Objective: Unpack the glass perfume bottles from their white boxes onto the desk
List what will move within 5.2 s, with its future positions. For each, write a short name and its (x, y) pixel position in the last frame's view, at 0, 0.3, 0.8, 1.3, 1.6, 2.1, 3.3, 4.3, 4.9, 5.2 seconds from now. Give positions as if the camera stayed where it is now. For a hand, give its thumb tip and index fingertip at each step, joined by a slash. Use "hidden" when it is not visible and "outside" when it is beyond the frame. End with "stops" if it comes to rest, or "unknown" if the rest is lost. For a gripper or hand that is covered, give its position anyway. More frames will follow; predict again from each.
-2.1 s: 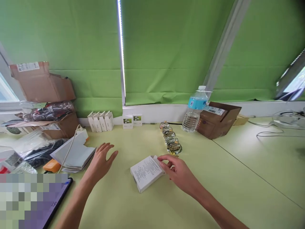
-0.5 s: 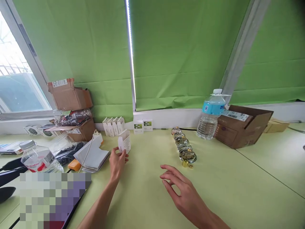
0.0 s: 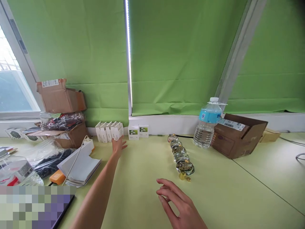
white perfume box with green picture: (133, 133) (133, 133) (135, 132) (137, 143) (150, 166) (160, 199) (156, 203) (154, 193) (160, 203) (159, 197)
left hand: (123, 136)/(121, 136) (126, 137)/(124, 136) (136, 138)/(136, 128) (138, 146)/(137, 142) (148, 170)/(150, 164) (165, 224)/(158, 181) (164, 216)/(157, 185) (158, 207)/(147, 179) (162, 216)/(155, 185) (155, 216)/(154, 179)
right hand: (164, 200)/(158, 198) (165, 199)/(159, 198) (169, 195)/(162, 194) (170, 196)/(161, 194) (164, 190)/(158, 179) (166, 191)/(155, 202) (165, 205)/(154, 196) (166, 197)/(159, 193) (171, 206)/(167, 211) (175, 203)/(173, 213)

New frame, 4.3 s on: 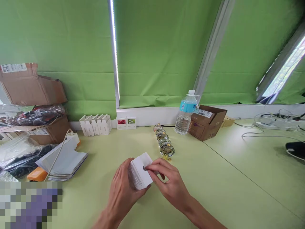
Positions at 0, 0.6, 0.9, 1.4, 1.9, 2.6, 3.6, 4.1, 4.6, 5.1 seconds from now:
white perfume box with green picture: (141, 172) (146, 179) (145, 175) (142, 173) (140, 173) (140, 178) (142, 178) (143, 178) (144, 177) (146, 178)
left hand: (144, 183)/(134, 162) (148, 189)/(141, 165) (141, 190)/(141, 161) (138, 183)/(137, 165) (135, 180)/(133, 170) (135, 181)/(133, 174) (131, 180)/(136, 173) (127, 183)/(136, 172) (128, 183)/(137, 170) (129, 184)/(140, 171)
right hand: (151, 172)/(145, 170) (154, 180)/(151, 184) (158, 177)/(156, 185) (151, 176)/(147, 171) (151, 174)/(147, 177) (155, 174)/(149, 179) (151, 179)/(148, 185) (148, 183)/(145, 185) (150, 184)/(143, 183) (147, 186)/(144, 182)

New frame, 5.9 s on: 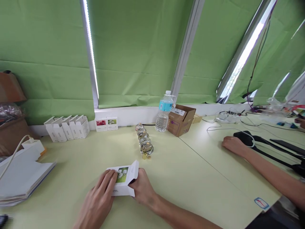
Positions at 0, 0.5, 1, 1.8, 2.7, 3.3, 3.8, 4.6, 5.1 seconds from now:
white perfume box with green picture: (124, 180) (123, 176) (118, 170) (89, 156) stops
round glass perfume bottle: hidden hidden (130, 168) (132, 174) (123, 181) (120, 179) (121, 172) (120, 170) (120, 169)
silver bottle cap: hidden hidden (138, 164) (141, 165) (130, 171) (131, 168) (134, 171) (122, 184) (127, 180)
left hand: (105, 190)/(117, 175) (108, 186)/(117, 172) (105, 179)/(110, 166) (93, 164)/(90, 159) (128, 189)/(126, 179) (121, 183)/(123, 176) (118, 177)/(119, 170) (117, 177)/(119, 169) (116, 176)/(117, 168)
right hand: (122, 186)/(119, 184) (123, 180)/(121, 181) (134, 166)/(133, 170) (141, 167)/(142, 173) (130, 173)/(128, 176) (130, 171)/(127, 172) (133, 176)/(132, 178) (122, 187)/(120, 187) (129, 186)/(129, 185)

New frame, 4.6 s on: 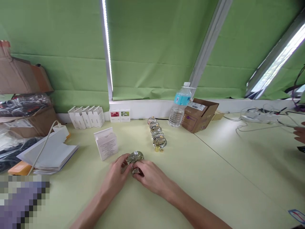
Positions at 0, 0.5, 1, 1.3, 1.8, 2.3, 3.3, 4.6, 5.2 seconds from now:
round glass perfume bottle: (135, 158) (135, 157) (135, 158) (135, 158) (135, 156) (137, 141) (136, 124) stops
left hand: (131, 164)/(133, 157) (131, 163)/(131, 157) (131, 164)/(130, 157) (130, 163)/(130, 156) (128, 161)/(126, 155) (129, 160)/(128, 158) (126, 160)/(127, 158) (125, 160)/(126, 159) (122, 158)/(124, 153)
right hand: (136, 173)/(134, 174) (142, 174)/(142, 173) (145, 160)/(150, 170) (141, 162)/(139, 150) (140, 159)/(137, 152) (141, 143)/(140, 141) (139, 172)/(137, 164) (139, 141)/(136, 140) (137, 147)/(135, 146)

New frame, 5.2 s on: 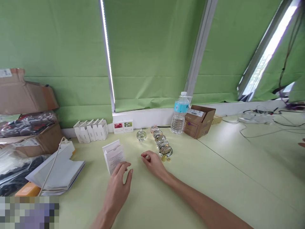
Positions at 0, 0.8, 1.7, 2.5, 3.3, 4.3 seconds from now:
white perfume box with green picture: (114, 156) (124, 163) (132, 182) (129, 190) stops
white folded cardboard insert: hidden hidden (153, 139) (139, 165) (126, 157) hidden
left hand: (131, 170)/(132, 165) (123, 166)/(124, 160) (129, 174)/(128, 166) (131, 176)/(132, 160) (116, 160)/(112, 160) unknown
right hand: (144, 158)/(142, 157) (144, 155)/(142, 147) (165, 134)/(163, 137) (153, 147)/(148, 151) (142, 160)/(139, 160) (141, 161)/(137, 162)

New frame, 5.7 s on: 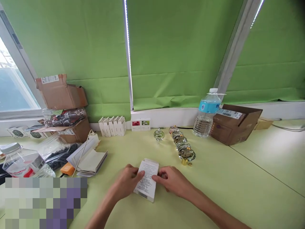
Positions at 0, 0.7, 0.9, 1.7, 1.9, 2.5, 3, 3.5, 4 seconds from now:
white perfume box with green picture: (147, 179) (148, 166) (144, 163) (125, 126) stops
white perfume box with red picture: (136, 125) (136, 125) (136, 125) (136, 125) (136, 125) (133, 124) (135, 139) (144, 165) (150, 165)
right hand: (154, 176)/(160, 184) (150, 182)/(151, 158) (144, 179)/(145, 156) (126, 136)/(127, 134) (128, 134)/(129, 131) (136, 129)/(133, 121) (141, 140)/(135, 138) (149, 169)/(142, 157) (155, 161)/(152, 151)

